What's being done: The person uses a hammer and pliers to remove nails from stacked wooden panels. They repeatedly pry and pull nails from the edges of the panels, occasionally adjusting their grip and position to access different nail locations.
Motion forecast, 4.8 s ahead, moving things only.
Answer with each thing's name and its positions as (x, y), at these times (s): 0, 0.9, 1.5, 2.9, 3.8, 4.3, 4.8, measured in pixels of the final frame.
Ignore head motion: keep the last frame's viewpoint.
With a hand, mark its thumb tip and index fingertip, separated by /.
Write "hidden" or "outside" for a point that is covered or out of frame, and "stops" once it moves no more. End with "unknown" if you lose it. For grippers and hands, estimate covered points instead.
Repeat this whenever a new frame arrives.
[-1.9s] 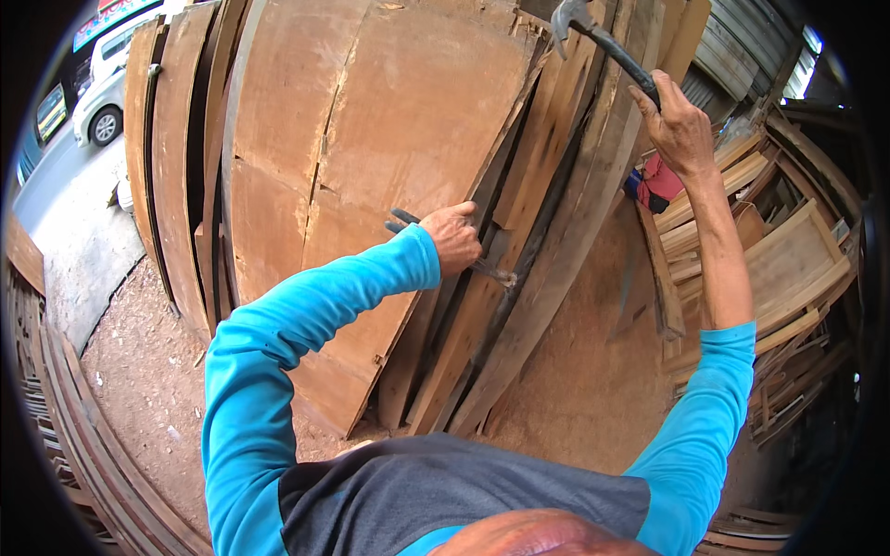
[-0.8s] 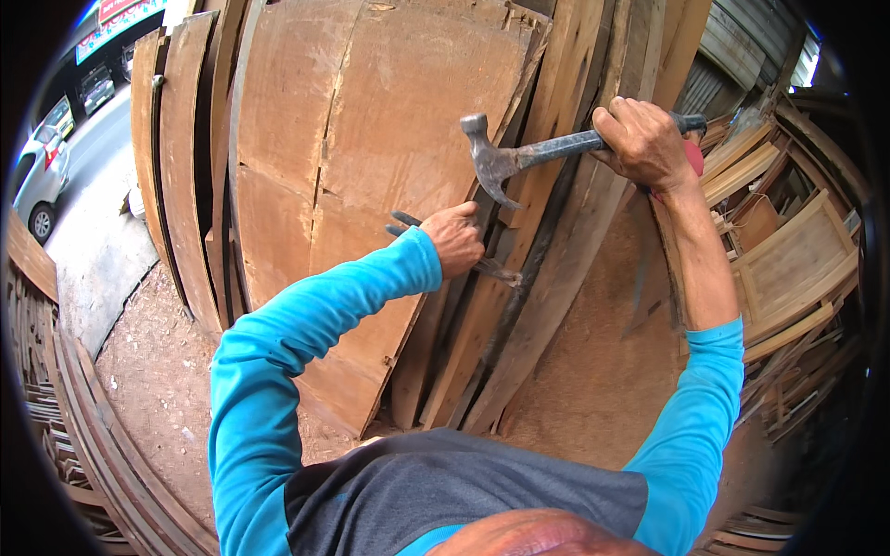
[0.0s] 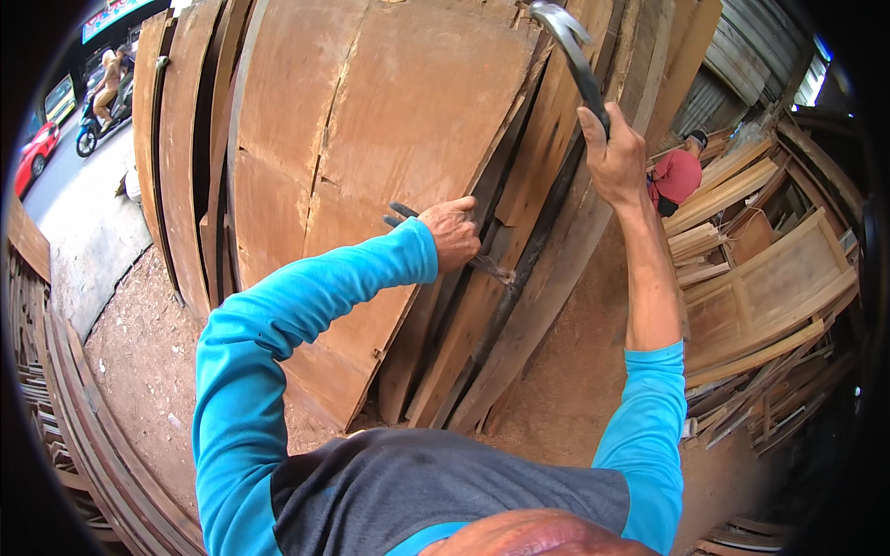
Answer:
claw hammer with black handle: (587, 83) (584, 73) (631, 48) (614, 54) (573, 38) (576, 45) (580, 58)
right hand: (587, 116)/(596, 123) (581, 96)/(594, 115) (619, 47)/(618, 69) (609, 55)/(622, 85) (536, 9)/(547, 22) (528, 6)/(530, 12) (533, 3)/(543, 11)

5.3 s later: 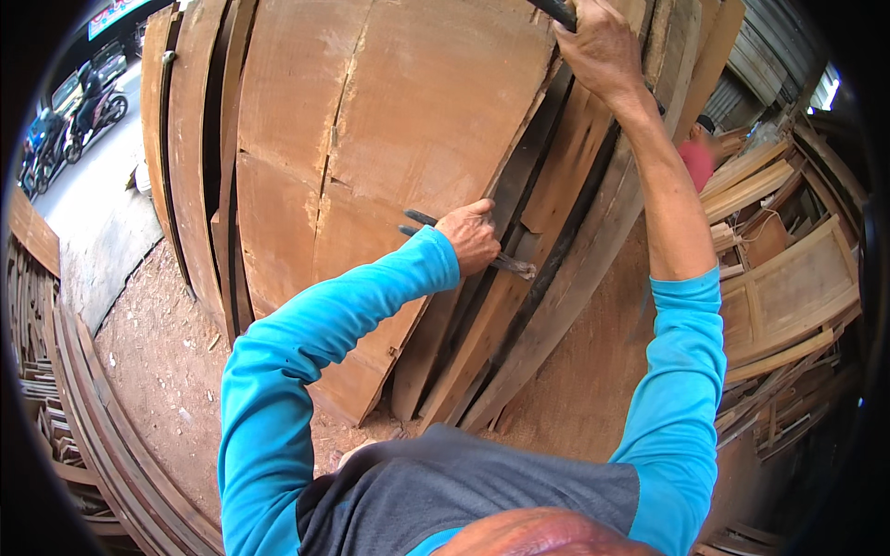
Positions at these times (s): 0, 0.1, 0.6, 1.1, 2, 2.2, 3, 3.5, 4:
claw hammer with black handle: (570, 19) (568, 25) (605, 47) (645, 76) (352, 363) (295, 377) (128, 417) (93, 362) (74, 338)
metal pincer pliers with dark grips: (470, 247) (467, 244) (471, 244) (481, 249) (308, 387) (265, 393) (125, 425) (89, 376) (71, 352)
left hand: (474, 253)/(467, 248) (473, 250)/(465, 246) (475, 248)/(467, 243) (484, 253)/(485, 243) (324, 373)/(336, 374) (277, 384)/(289, 383) (119, 410)/(122, 407) (94, 367)/(95, 363) (73, 345)/(76, 345)
right hand: (565, 12)/(576, 11) (563, 18)/(575, 16) outside (606, 64)/(602, 74) (339, 374)/(342, 370) (287, 386)/(291, 383) (131, 443)/(132, 432) (96, 384)/(98, 376) (72, 353)/(75, 348)

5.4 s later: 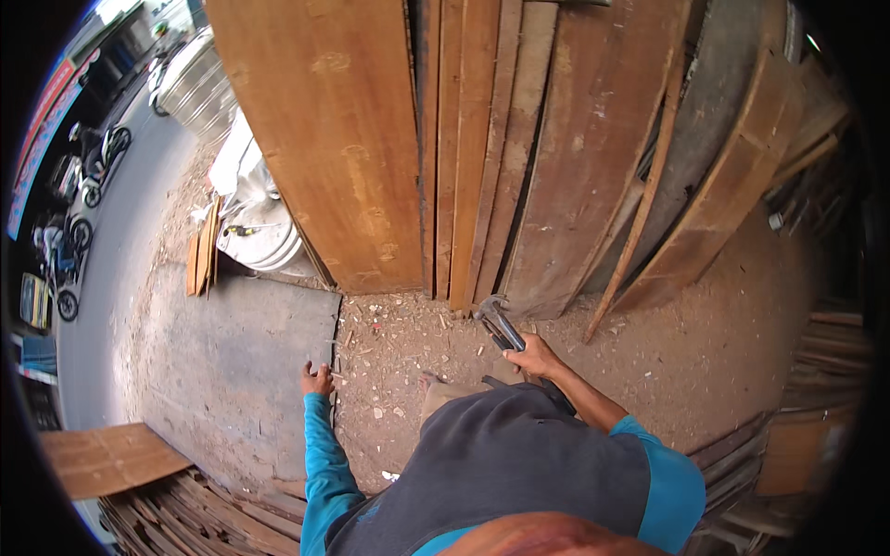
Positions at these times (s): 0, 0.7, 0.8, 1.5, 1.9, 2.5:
claw hammer with black handle: (512, 338) (591, 386) (594, 387) (642, 367) (658, 327) (692, 272)
metal pincer pliers with dark grips: (498, 334) (587, 379) (590, 380) (667, 350) (682, 330) (731, 304)
left hand: (321, 365)/(308, 364) (581, 375)/(566, 376) (589, 375)/(575, 375) (654, 352)/(655, 354) (667, 316)/(664, 314) (696, 253)/(692, 255)
right hand: (504, 355)/(508, 353) (583, 402)/(589, 398) (586, 401)/(592, 396) (662, 350)/(655, 354) (679, 324)/(672, 328) (731, 306)/(727, 301)

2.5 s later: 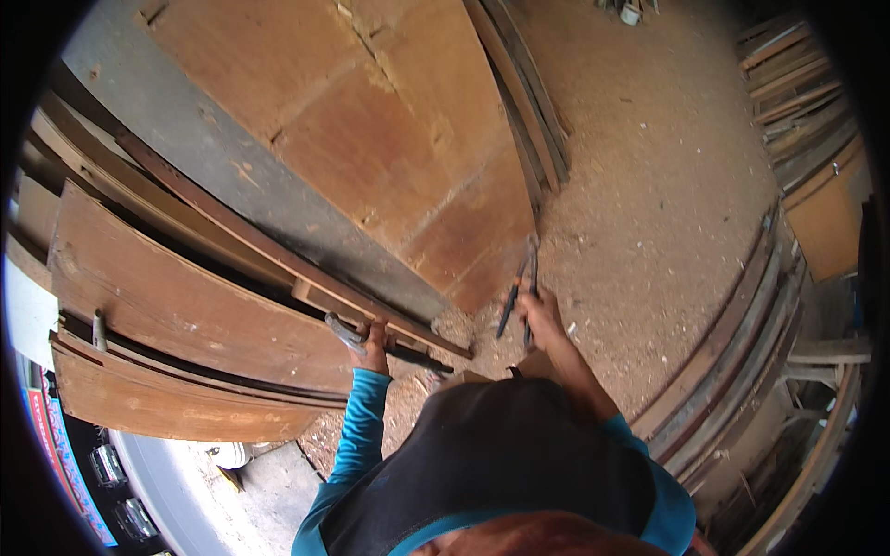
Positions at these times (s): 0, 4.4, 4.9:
claw hammer with black handle: (387, 346) hidden outside
metal pincer pliers with dark grips: (524, 285) (527, 94) (562, 97)
right hand: (522, 294)/(518, 284) (527, 100)/(532, 108) (566, 102)/(567, 109)

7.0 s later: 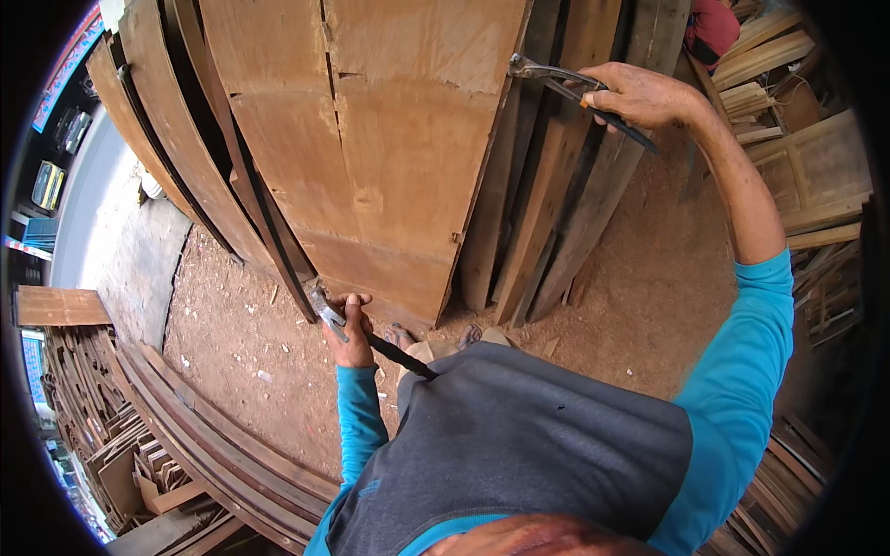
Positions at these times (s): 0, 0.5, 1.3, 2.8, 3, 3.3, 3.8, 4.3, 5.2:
claw hammer with black handle: (370, 339) (360, 341) (367, 317) (406, 335) (405, 344) (397, 348) (391, 350) (377, 344) (349, 317)
metal pincer pliers with dark grips: (578, 92) (564, 94) (572, 98) (563, 171) (561, 123) (566, 105) (578, 93) (572, 101) (540, 142)
left hand: (352, 297)/(354, 300) (339, 296)/(343, 299) (352, 272)/(353, 275) (401, 294)/(400, 300) (389, 304)/(389, 309) (374, 312)/(376, 316) (362, 317)/(362, 321) (347, 309)/(350, 315) (328, 277)/(332, 284)
right hand: (590, 96)/(593, 105) (567, 107)/(595, 123) (572, 112)/(596, 131) (579, 214)/(562, 181) (599, 167)/(567, 129) (609, 141)/(574, 110) (596, 112)/(607, 127) (581, 123)/(609, 150) (520, 161)/(514, 185)

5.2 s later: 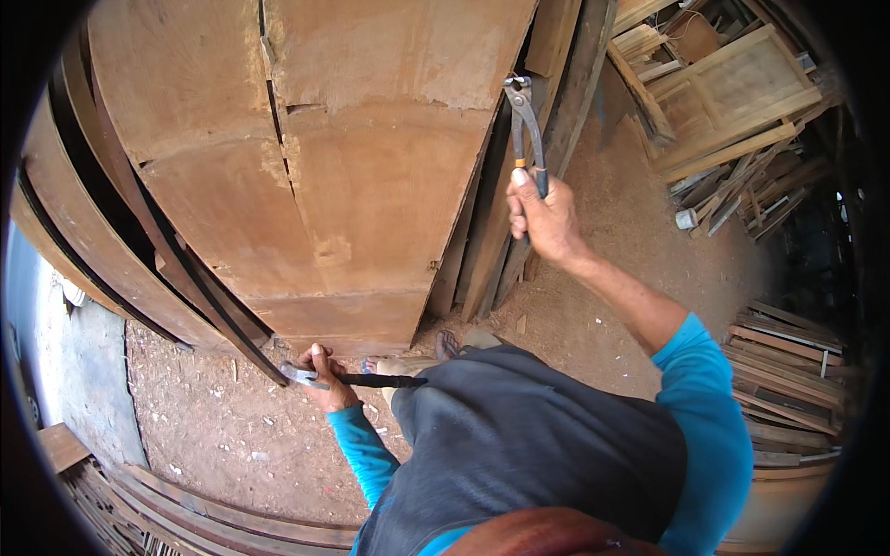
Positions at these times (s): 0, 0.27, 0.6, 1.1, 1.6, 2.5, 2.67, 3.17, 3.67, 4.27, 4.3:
claw hammer with black handle: (352, 378) (335, 384) (360, 350) (448, 345) (402, 364) (352, 375) (367, 382) (401, 392) (373, 378) (353, 374) (348, 375)
metal pincer pliers with dark grips: (528, 150) (465, 186) (433, 269) (467, 301) (432, 324) (429, 297) (509, 177) hidden hidden hidden hidden
left hand: (313, 345)/(318, 351) (307, 346)/(309, 353) (351, 305)/(343, 309) (426, 298)/(416, 301) (364, 325)/(366, 321) (305, 335)/(306, 333) (317, 342)/(315, 343) (347, 375)/(342, 373) (316, 353)/(314, 352) (304, 334)/(303, 335) (303, 336)/(302, 337)
right hand: (513, 174)/(508, 198) (445, 200)/(431, 220) (436, 292)/(436, 298) (485, 316)/(485, 307) (452, 334)/(460, 325) (443, 318)/(442, 325) (522, 216)/(508, 214) unknown

